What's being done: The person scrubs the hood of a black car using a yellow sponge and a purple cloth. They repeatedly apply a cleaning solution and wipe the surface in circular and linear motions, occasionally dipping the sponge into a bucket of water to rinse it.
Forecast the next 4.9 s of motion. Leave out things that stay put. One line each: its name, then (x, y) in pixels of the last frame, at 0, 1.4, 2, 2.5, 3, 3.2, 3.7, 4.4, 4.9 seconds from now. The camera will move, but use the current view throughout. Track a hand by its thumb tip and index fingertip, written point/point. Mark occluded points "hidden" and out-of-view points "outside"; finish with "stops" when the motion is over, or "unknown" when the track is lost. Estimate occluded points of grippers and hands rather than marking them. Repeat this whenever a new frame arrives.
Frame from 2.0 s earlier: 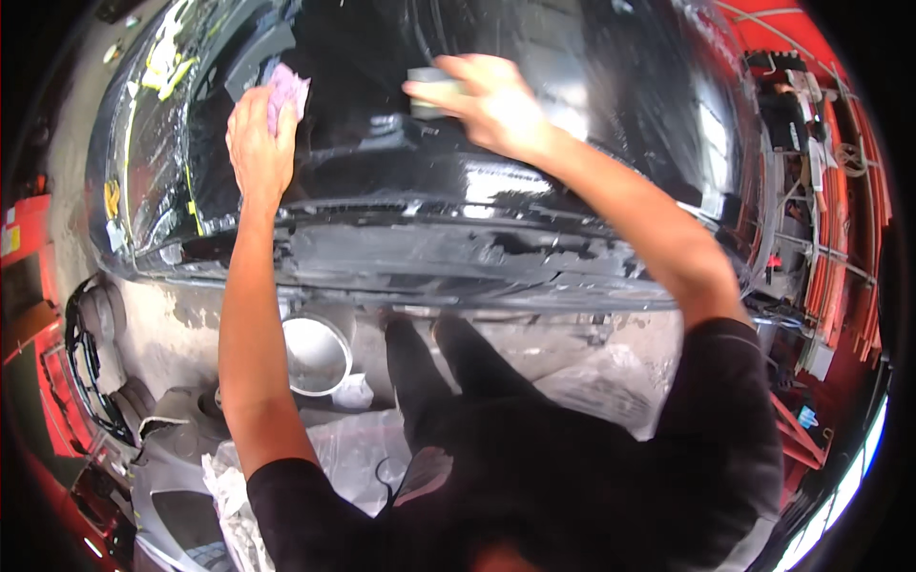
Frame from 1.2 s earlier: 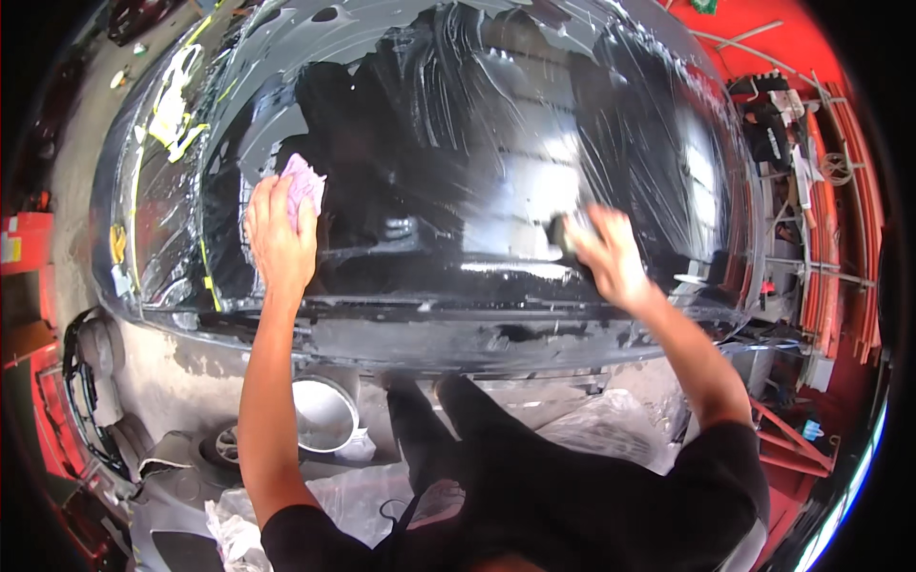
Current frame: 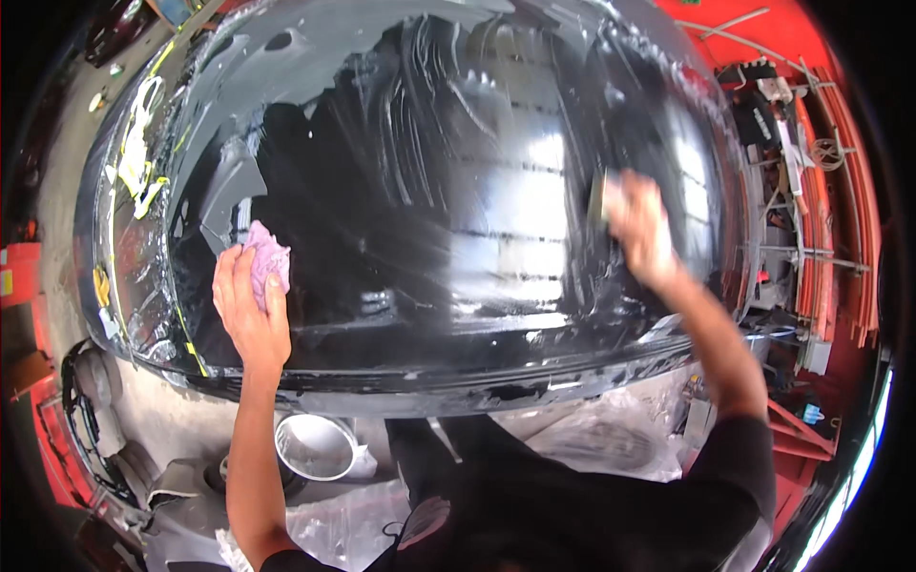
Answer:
purple cloth: (266, 262) (266, 254) (263, 245) (361, 233) stops
sanding sponge block with yellow-gray sandpaper: (604, 199) (464, 46) (400, 155) (513, 272) (497, 372) (436, 460) (301, 430) (296, 451) (316, 466)
left hand: (271, 276)/(249, 249) (271, 278)/(249, 251) (266, 260)/(248, 237) outside outside (380, 522)/(356, 429) (337, 482)/(273, 448) (286, 468)/(301, 431) (270, 468)/(275, 412)
right hand: (620, 203)/(603, 173) (480, 68)/(463, 44) (421, 175)/(390, 137) (513, 264)/(510, 232) (541, 354)/(465, 335) (469, 417)/(390, 419) (319, 410)/(308, 366) (319, 490)/(321, 420) (364, 495)/(390, 472)

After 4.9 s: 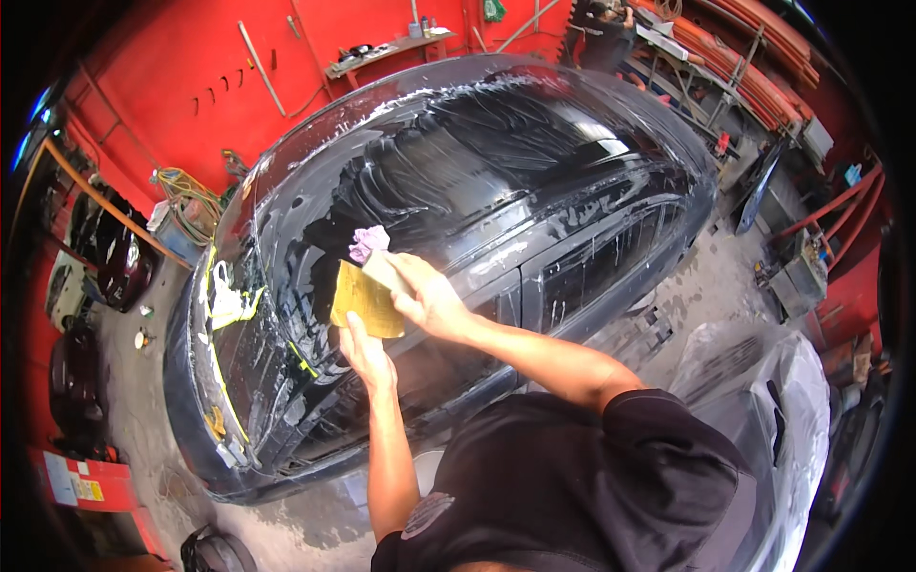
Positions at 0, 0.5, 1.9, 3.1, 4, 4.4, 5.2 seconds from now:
purple cloth: (369, 243) (369, 243) (369, 243) hidden (412, 204) (417, 203) (427, 200)
sanding sponge block with yellow-gray sandpaper: (369, 296) (362, 304) (370, 339) (459, 466) (291, 279) (284, 251) (301, 311)
left hand: (349, 315)/(349, 297) (346, 320)/(348, 299) (360, 350)/(366, 336) (463, 460)/(461, 464) (302, 269)/(289, 260) (294, 244)/(286, 233) (310, 323)/(297, 309)
right hand: (394, 296)/(388, 255) (381, 329)/(362, 294) (417, 347)/(385, 342) (387, 234)/(370, 220) (425, 216)/(409, 205) (433, 218)/(415, 206) (435, 219)/(427, 203)

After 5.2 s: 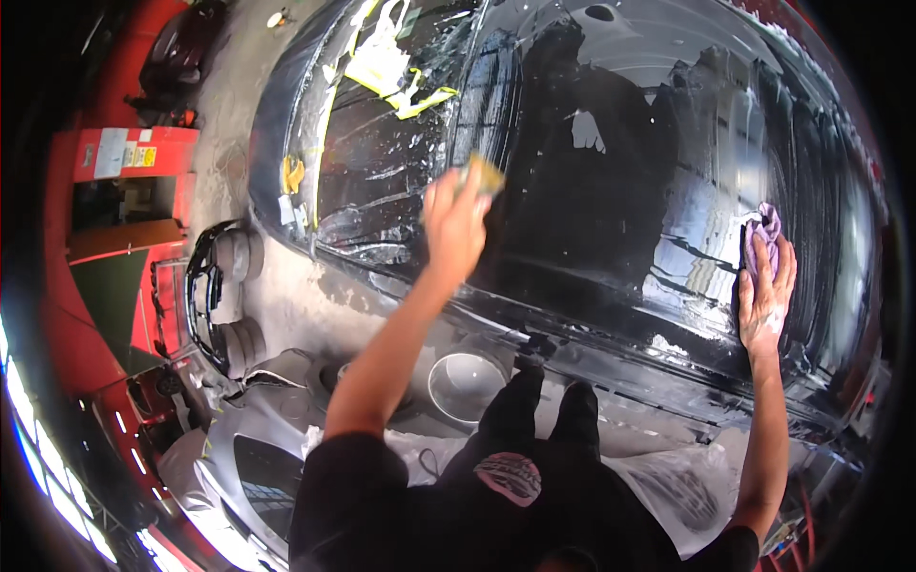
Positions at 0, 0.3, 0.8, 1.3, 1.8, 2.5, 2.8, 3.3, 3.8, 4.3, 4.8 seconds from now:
purple cloth: (763, 236) (749, 221) (751, 221) (751, 221) (747, 222) (762, 235) (757, 228) (754, 228) (754, 225) (756, 225) (702, 102)
sanding sponge block with yellow-gray sandpaper: (479, 179) (436, 88) (435, 80) (478, 43) (496, 30) (566, 144) (559, 61) (521, 42) (458, 104) (459, 133) (468, 112)
left hand: (482, 204)/(477, 172) (447, 85)/(438, 65) (448, 78)/(440, 57) (497, 46)/(490, 24) (530, 26)/(526, 4) (564, 170)/(577, 133) (572, 75)/(574, 51) (537, 48)/(534, 26) (473, 113)/(469, 94) (473, 141)/(466, 113) (472, 129)/(470, 98)
right hand: (747, 269)/(758, 235) (736, 256)/(747, 220) (737, 258)/(748, 221) (736, 258)/(746, 222) (737, 252)/(744, 216) (738, 263)/(749, 229) (732, 261)/(743, 224) (735, 261)/(743, 222) (737, 256)/(746, 220) (739, 251)/(747, 217) (690, 135)/(696, 101)

